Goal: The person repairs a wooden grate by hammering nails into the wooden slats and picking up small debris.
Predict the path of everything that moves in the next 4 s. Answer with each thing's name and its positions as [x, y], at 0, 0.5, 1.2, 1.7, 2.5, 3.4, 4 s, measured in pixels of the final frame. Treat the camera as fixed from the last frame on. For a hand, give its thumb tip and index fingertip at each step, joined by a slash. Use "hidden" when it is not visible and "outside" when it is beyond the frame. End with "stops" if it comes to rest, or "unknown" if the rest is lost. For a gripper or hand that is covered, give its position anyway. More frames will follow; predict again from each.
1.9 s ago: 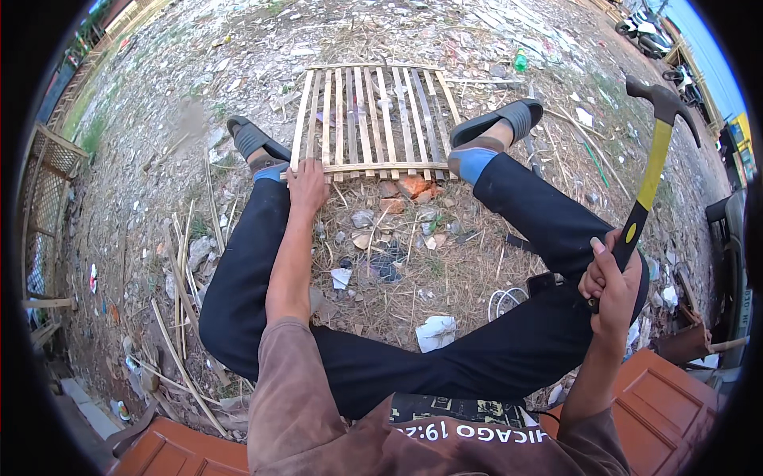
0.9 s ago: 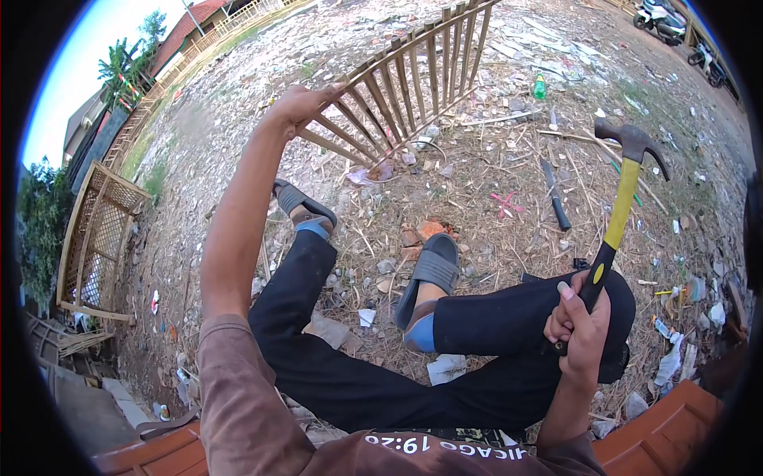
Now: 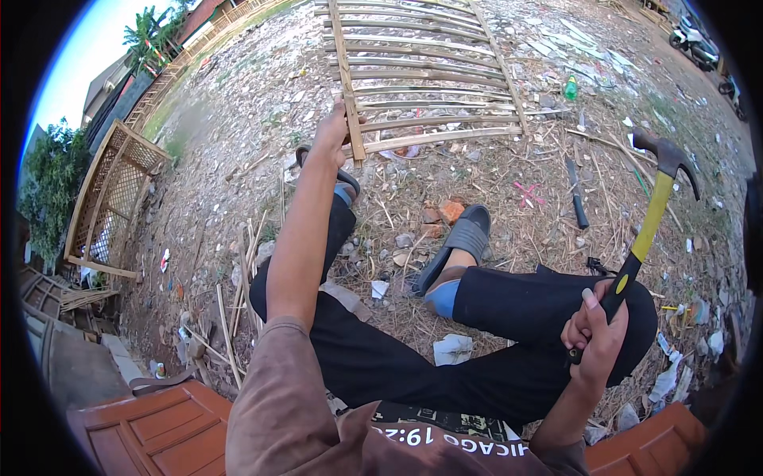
wooden slatted grate: [427, 69] [448, 162] [455, 172] [460, 150] [457, 162] stops
claw hammer with yellow and black handle: [644, 240] [635, 259] [527, 279] [512, 284] [493, 243] [482, 244] [491, 232]
left hand: [340, 102]/[358, 111] [390, 210]/[411, 212] [438, 225]/[447, 227] [435, 195]/[438, 198] [429, 204]/[430, 206] [427, 210]/[429, 209] [413, 206]/[422, 209]
right hand: [589, 292]/[596, 298] [590, 308]/[594, 311] [496, 317]/[504, 322] [485, 320]/[494, 325] [486, 261]/[476, 275] [485, 259]/[482, 274] [484, 248]/[483, 264]

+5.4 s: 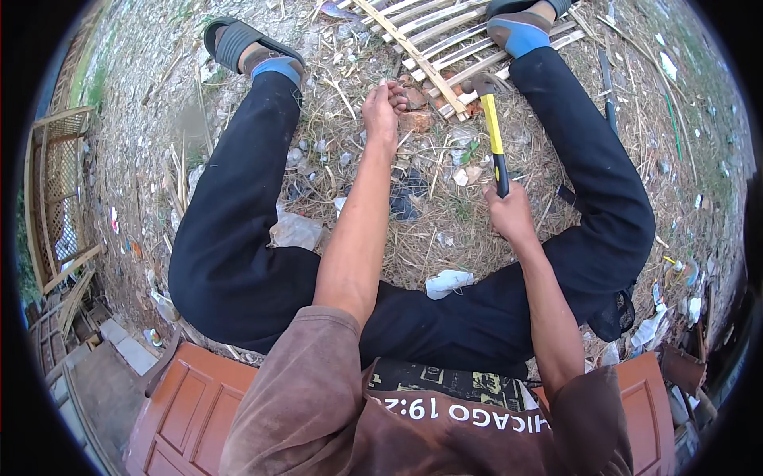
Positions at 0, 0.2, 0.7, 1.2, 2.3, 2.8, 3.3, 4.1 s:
claw hammer with yellow and black handle: [497, 145] [546, 109] [494, 152] [490, 90] [490, 92] [473, 91] [503, 86] [478, 89]
left hand: [379, 80]/[392, 84] [374, 85]/[387, 87] [383, 79]/[393, 81] [382, 85]/[393, 86] outside [299, 96]/[296, 88] [291, 94]/[293, 85] [290, 95]/[292, 86]
right hand: [488, 179]/[495, 188] [501, 163]/[510, 175] [483, 187]/[490, 195] [476, 113]/[474, 126] [481, 143]/[483, 137] [494, 139]/[494, 125] [495, 132]/[498, 121] [497, 132]/[499, 116]

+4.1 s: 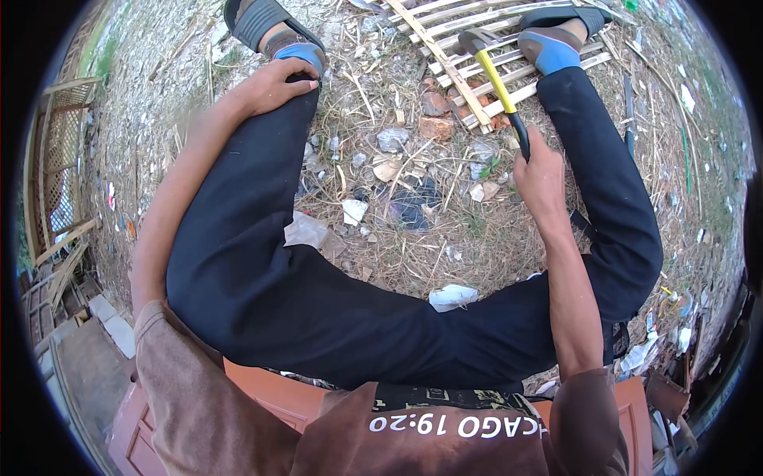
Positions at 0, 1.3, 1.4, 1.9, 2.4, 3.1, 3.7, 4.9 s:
wooden slatted grate: [479, 24] [479, 24] [479, 24] [479, 24] [479, 24] [479, 24] [479, 24] outside
claw hammer with yellow and black handle: [507, 104] [497, 116] [499, 105] [507, 92] [501, 98] [491, 108] [520, 71] [577, 222]
left hand: [309, 86]/[310, 76] [307, 85]/[310, 77] [306, 82]/[309, 74] [307, 85]/[309, 76] [305, 86]/[307, 80] [305, 84]/[308, 76] [302, 85]/[304, 79] [442, 36]/[446, 49]
right hand: [521, 151]/[524, 134] [522, 150]/[521, 131] [516, 145]/[516, 127] [508, 115]/[501, 127] [504, 118]/[499, 128] [505, 125]/[504, 133] [515, 104]/[507, 118] [535, 264]/[540, 269]

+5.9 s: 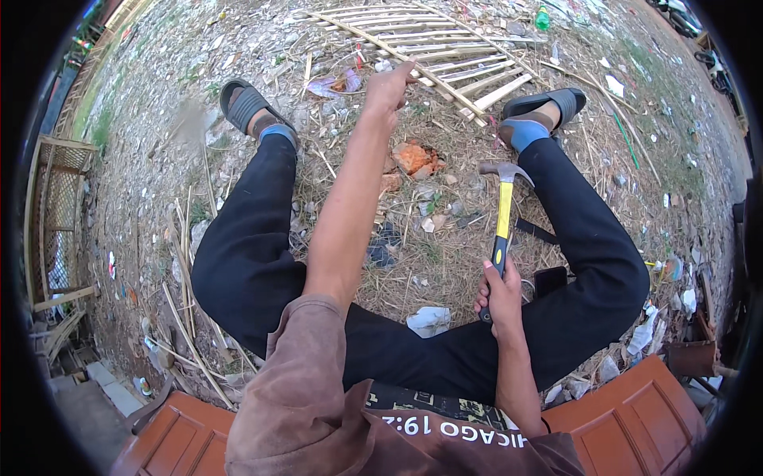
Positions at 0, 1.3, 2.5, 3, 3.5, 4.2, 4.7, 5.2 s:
wooden slatted grate: [427, 50] [475, 6] outside [438, 18] [397, 40] [399, 44] [388, 56] outside
claw hammer with yellow and black handle: [502, 228] [564, 11] hidden hidden [626, 33] [649, 109] [531, 24] [635, 69]
left hand: [415, 59]/[414, 76] outside outside unknown
right hand: [486, 261]/[490, 268] [522, 27]/[544, 24] unknown

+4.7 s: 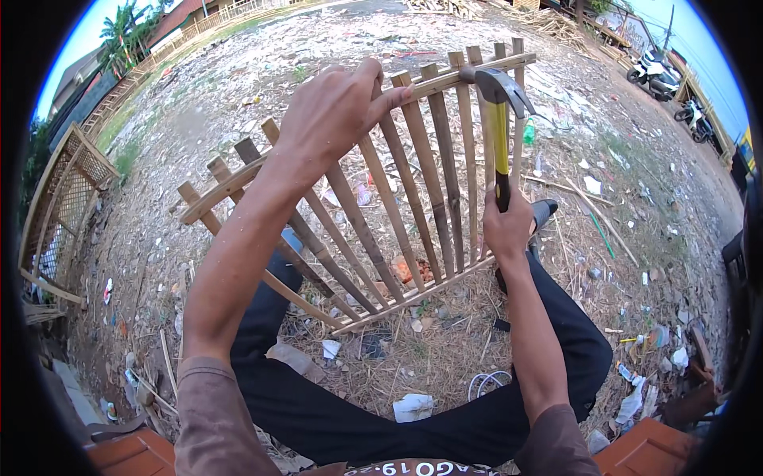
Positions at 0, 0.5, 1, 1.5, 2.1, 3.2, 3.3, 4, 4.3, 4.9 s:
wooden slatted grate: [396, 196] [383, 102] [398, 233] [393, 233] [395, 240] [393, 255] [394, 256] stops
claw hammer with yellow and black handle: [501, 161] [580, 182] [572, 239] [475, 299] [489, 290] [485, 293] [501, 270] [497, 290] [513, 272] [485, 303]
left hand: [410, 92]/[360, 89] [426, 14]/outside [391, 300]/[396, 270] [381, 304]/[377, 281] [401, 306]/[400, 295] stops
right hand: [498, 183]/[500, 195] [534, 194]/[538, 208] [529, 248]/[535, 258] [477, 314]/[480, 325] [499, 297]/[506, 312] [496, 302]/[506, 314] [501, 293]/[508, 310] [493, 308]/[500, 312] [506, 294]/[510, 302] [491, 313]/[500, 319]

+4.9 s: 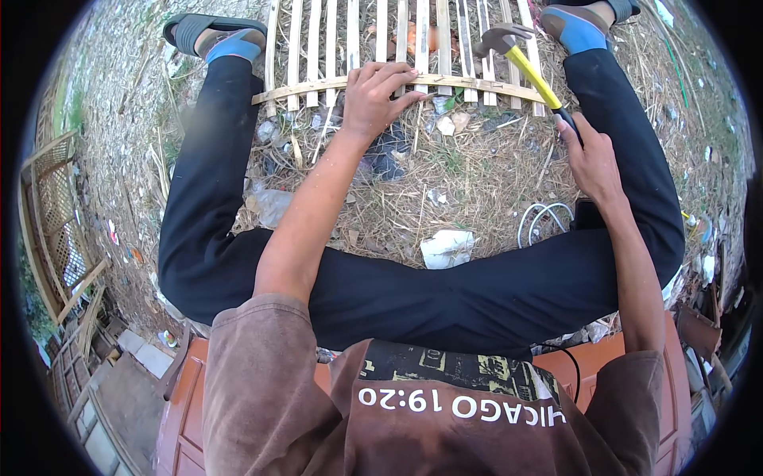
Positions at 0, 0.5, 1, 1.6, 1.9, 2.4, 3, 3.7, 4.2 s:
wooden slatted grate: [399, 26] [388, 15] [386, 16] [376, 11] [374, 0] outside [383, 5] [381, 10] [383, 20]
claw hammer with yellow and black handle: [550, 99] [540, 68] [516, 86] [507, 87] [498, 82] [473, 73] [472, 89] [518, 95] [542, 66]
left hand: [418, 94]/[410, 74] [421, 98]/[406, 62] [341, 85]/[322, 62] [358, 103]/[346, 103] [342, 96]/[335, 105] [325, 95]/[324, 109] [322, 101]/[326, 118] [328, 97]/[340, 116] [327, 103]/[338, 121]
right hand: [560, 119]/[568, 129] [549, 92]/[551, 110] [529, 105]/[531, 122] [521, 116]/[529, 129] [523, 126]/[533, 135] [485, 127]/[496, 133] [489, 127]/[500, 132] [538, 111]/[548, 126] [544, 101]/[555, 116]

